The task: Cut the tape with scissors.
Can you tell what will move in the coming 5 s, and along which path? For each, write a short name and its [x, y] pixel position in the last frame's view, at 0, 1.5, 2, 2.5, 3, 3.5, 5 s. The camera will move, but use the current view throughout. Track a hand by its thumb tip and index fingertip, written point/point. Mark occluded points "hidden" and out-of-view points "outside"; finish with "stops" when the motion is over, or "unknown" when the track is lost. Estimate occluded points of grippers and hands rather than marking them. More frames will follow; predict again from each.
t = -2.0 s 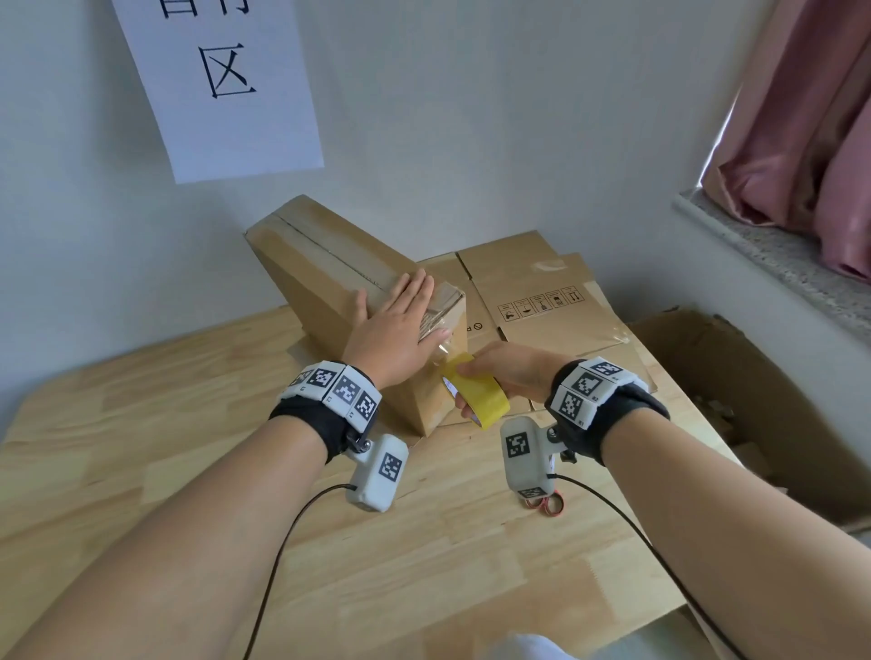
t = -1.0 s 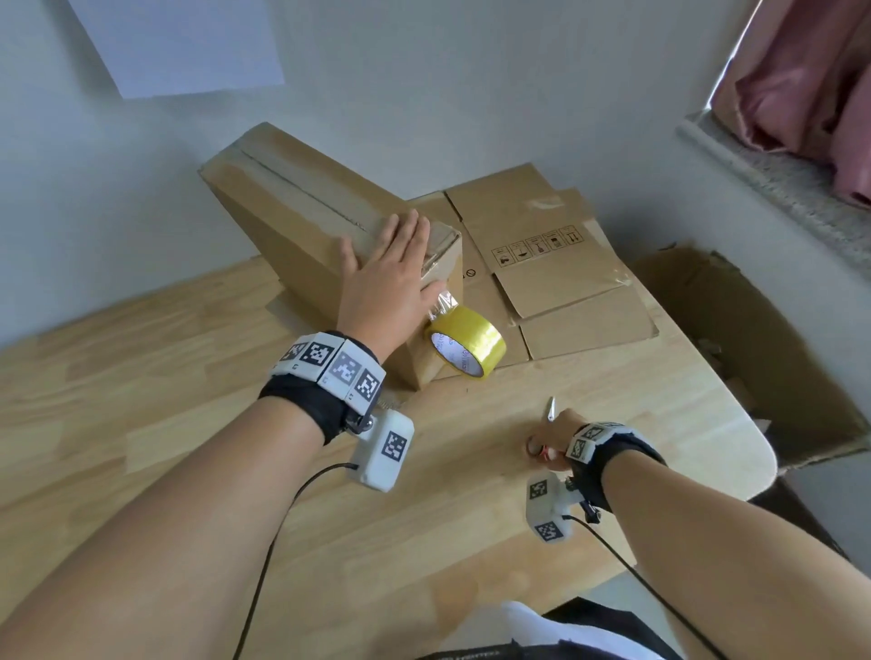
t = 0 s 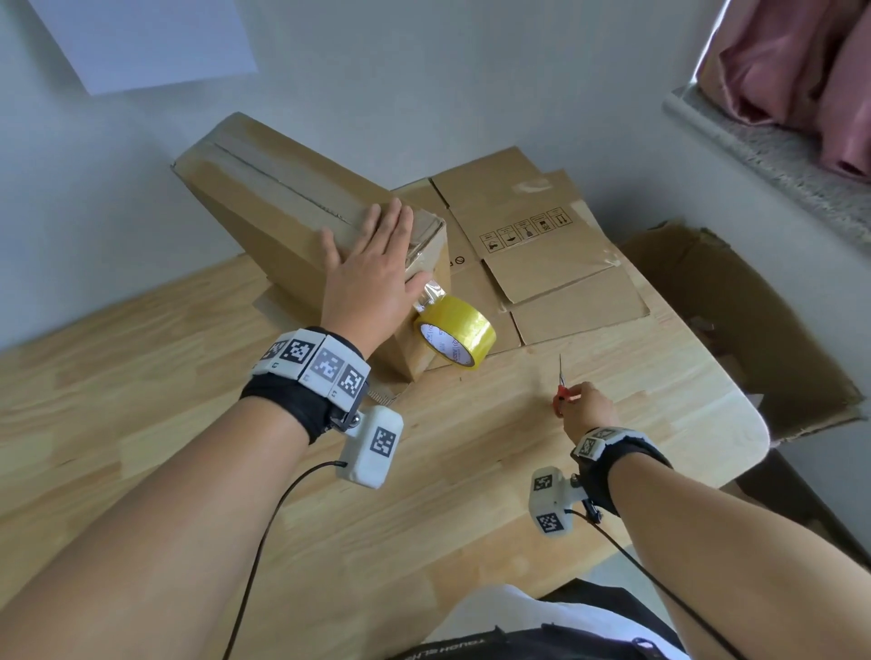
brown cardboard box: [313, 234] [338, 226] [341, 230] [345, 231] [341, 234] [344, 230] [345, 221]
yellow tape roll: [456, 331] [456, 331] [456, 331] [456, 331] [372, 362] [381, 360] [374, 365]
red-handled scissors: [562, 391] [351, 222] [348, 225] [347, 237] [343, 251] [346, 249] [406, 323]
left hand: [428, 263]/[405, 203] [364, 284]/[353, 245] [357, 282]/[345, 254] [311, 254]/[317, 238] [357, 324]/[350, 330] [371, 326]/[374, 323] [371, 327]/[377, 321]
right hand: [563, 402]/[568, 398] [387, 245]/[376, 234] [386, 247]/[374, 228] [386, 259]/[370, 236] [382, 259]/[369, 235] [384, 257]/[372, 234] [424, 332]/[451, 330]

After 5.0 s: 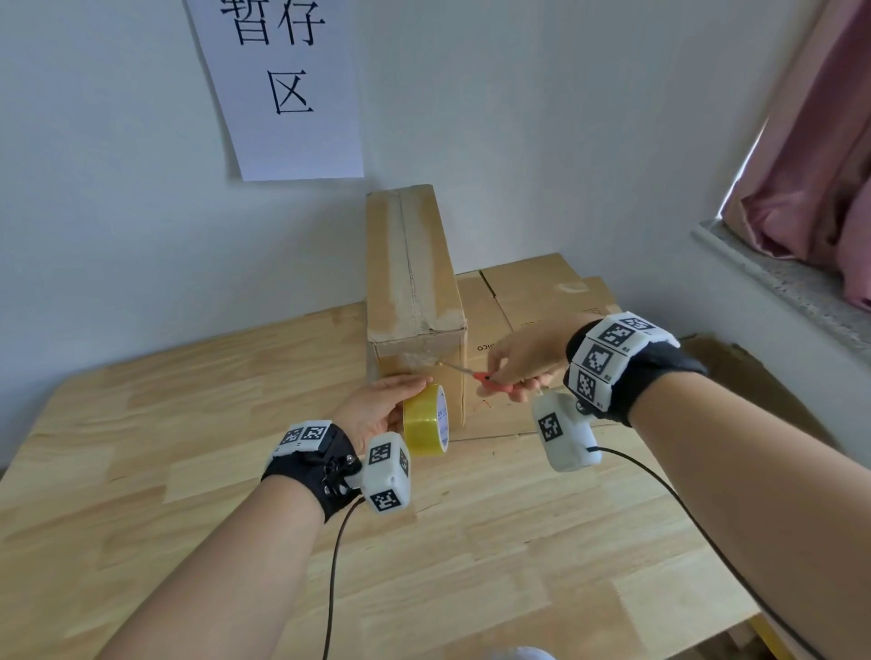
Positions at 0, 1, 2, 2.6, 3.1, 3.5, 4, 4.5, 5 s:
yellow tape roll: [426, 419] [422, 417] [416, 415] [410, 423] [429, 444] [461, 455] [506, 432] [551, 435] [669, 437]
red-handled scissors: [482, 377] [461, 370] [453, 372] [447, 382] [564, 430] [574, 461] stops
left hand: [430, 384]/[434, 381] [428, 385]/[432, 383] [425, 382]/[430, 382] [423, 391]/[427, 389] [439, 412]/[446, 410] [467, 422]/[477, 424] [507, 409]/[516, 405] [546, 411]/[551, 400] [521, 406]/[516, 389]
right hand: [479, 393]/[500, 397] [453, 388]/[466, 384] [446, 389]/[458, 382] [444, 398]/[451, 392] [563, 436]/[562, 446] [575, 448]/[572, 448] [521, 398]/[515, 400] [551, 398]/[550, 401] [667, 419]/[662, 420]

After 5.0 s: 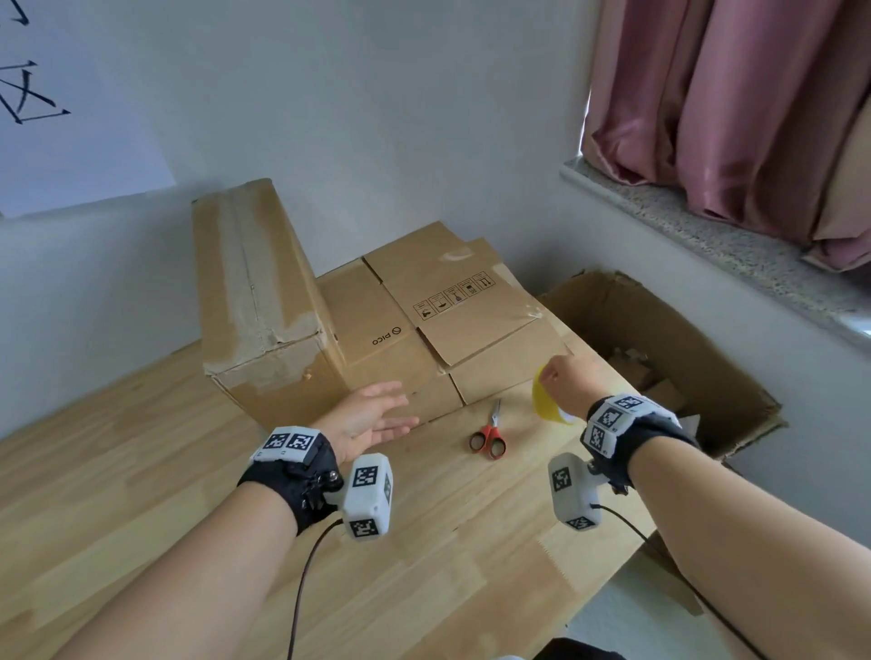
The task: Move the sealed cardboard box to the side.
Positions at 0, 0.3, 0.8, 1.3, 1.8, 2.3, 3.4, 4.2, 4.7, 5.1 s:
brown cardboard box: [267, 306] [267, 306] [267, 306] [267, 306] [269, 323] [272, 325] [269, 327] [269, 325] [270, 323] [267, 329]
yellow tape roll: [548, 397] [536, 409] [556, 406] [532, 433] stops
left hand: [408, 403]/[404, 383] [407, 407]/[411, 396] [386, 412]/[396, 406] [342, 417]/[356, 420] [252, 342]/[254, 319] [278, 367]/[259, 327] [284, 408]/[263, 336] [258, 375]/[214, 314] [255, 368]/[206, 308] [287, 381]/[194, 294]
right hand: [551, 374]/[550, 374] [521, 413]/[517, 411] [529, 413]/[514, 395] [400, 281]/[379, 281] [279, 323]/[255, 312] [286, 327]/[259, 319] [265, 355]/[253, 328] [266, 369]/[325, 343] [295, 399]/[341, 350] [304, 431]/[327, 386]

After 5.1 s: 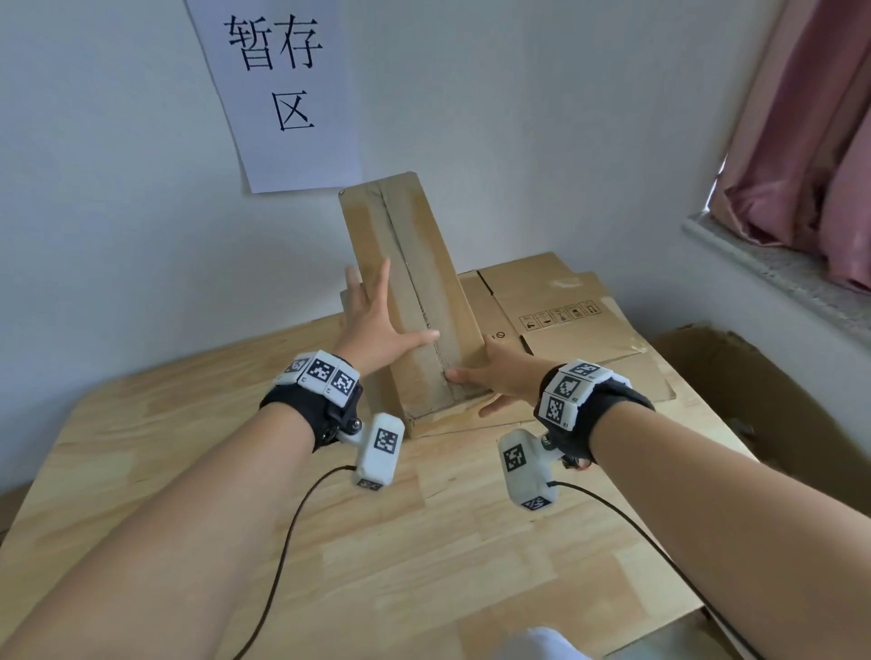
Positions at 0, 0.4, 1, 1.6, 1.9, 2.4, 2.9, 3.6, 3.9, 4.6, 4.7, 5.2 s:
brown cardboard box: [415, 302] [414, 322] [413, 289] [412, 283] [413, 288] [410, 288] [414, 282] [421, 279] [410, 290] [414, 281] [411, 280] [410, 274]
left hand: [438, 336]/[387, 259] [392, 237]/[332, 175] [322, 163]/[309, 169] [349, 199]/[334, 204] [336, 208]/[324, 194] [352, 200]/[349, 194] [364, 194]/[359, 188] [364, 197]/[363, 187] [338, 206]/[337, 199] [374, 192]/[367, 189] [379, 187]/[370, 179] [412, 188]/[410, 163]
right hand: [444, 377]/[460, 351] [482, 400]/[485, 362] [514, 303]/[531, 313] [519, 298]/[536, 322] [537, 306]/[530, 313] [511, 281]/[521, 275] [487, 279]/[466, 247] [558, 322]/[543, 296] [540, 304]/[536, 291] [515, 289]/[505, 258] [482, 266]/[461, 221] [423, 181]/[429, 195]

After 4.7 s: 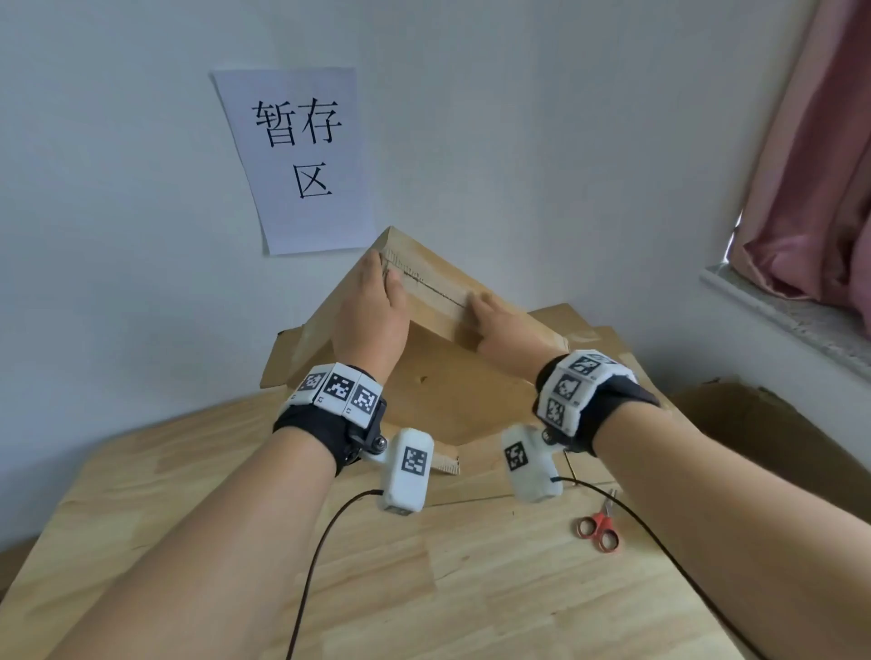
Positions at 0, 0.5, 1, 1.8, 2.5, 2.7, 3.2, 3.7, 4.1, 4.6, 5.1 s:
brown cardboard box: [422, 354] [420, 352] [467, 351] [396, 325] [406, 389] [426, 385] [453, 380] [445, 378] [446, 386] [451, 378] [457, 392]
left hand: [391, 268]/[382, 256] [423, 271]/[421, 244] [356, 323]/[315, 342] [428, 303]/[410, 322] [437, 412]/[455, 354] [372, 388]/[401, 359] [428, 378]/[442, 350] [352, 364]/[364, 349] [312, 388]/[315, 391] [370, 318]/[370, 306] [367, 339]/[379, 331]
right hand: [495, 340]/[473, 292] [434, 262]/[440, 272] [580, 269]/[584, 246] [538, 297]/[536, 302] [534, 334]/[520, 358] [580, 339]/[567, 334] [472, 352]/[469, 346] [469, 379]/[477, 364] [470, 382]/[477, 367] [474, 389]/[483, 372] [477, 402]/[482, 386]

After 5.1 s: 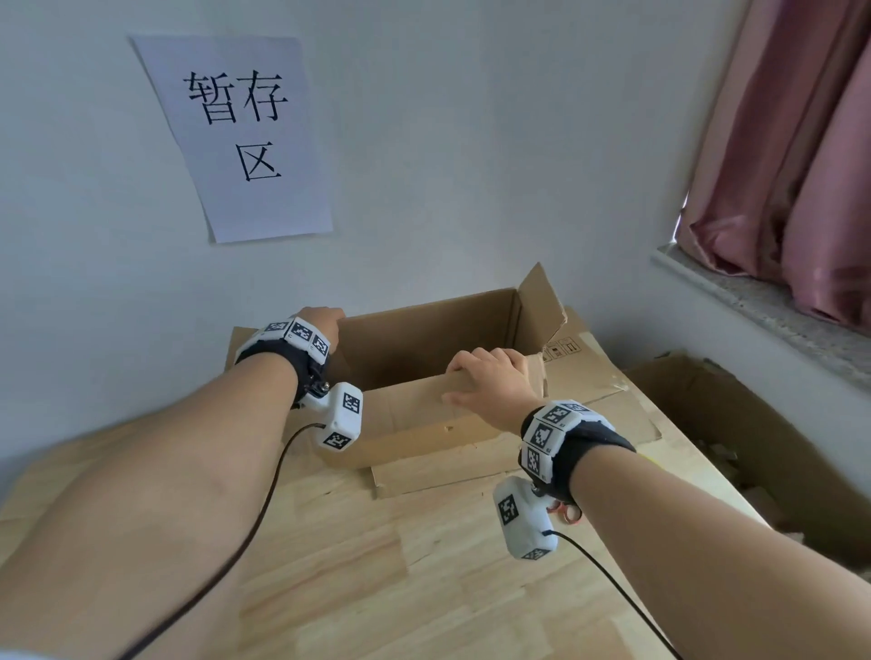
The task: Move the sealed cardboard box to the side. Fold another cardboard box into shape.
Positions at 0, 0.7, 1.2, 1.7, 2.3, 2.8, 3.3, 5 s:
brown cardboard box: [422, 378] [404, 367] [410, 362] [351, 356] [158, 395] [27, 386] [47, 378] [195, 356]
left hand: [327, 327]/[339, 319] [381, 422]/[391, 358] [361, 413]/[376, 351] [251, 382]/[299, 335] [29, 369]/[79, 406] [12, 399]/[26, 398] outside/[29, 390] [370, 421]/[372, 423]
right hand: [443, 387]/[446, 371] [438, 367]/[441, 350] [529, 325]/[569, 310] [457, 324]/[459, 350] [265, 373]/[294, 365] [178, 350]/[212, 341] [233, 355]/[258, 350] [535, 409]/[533, 417]

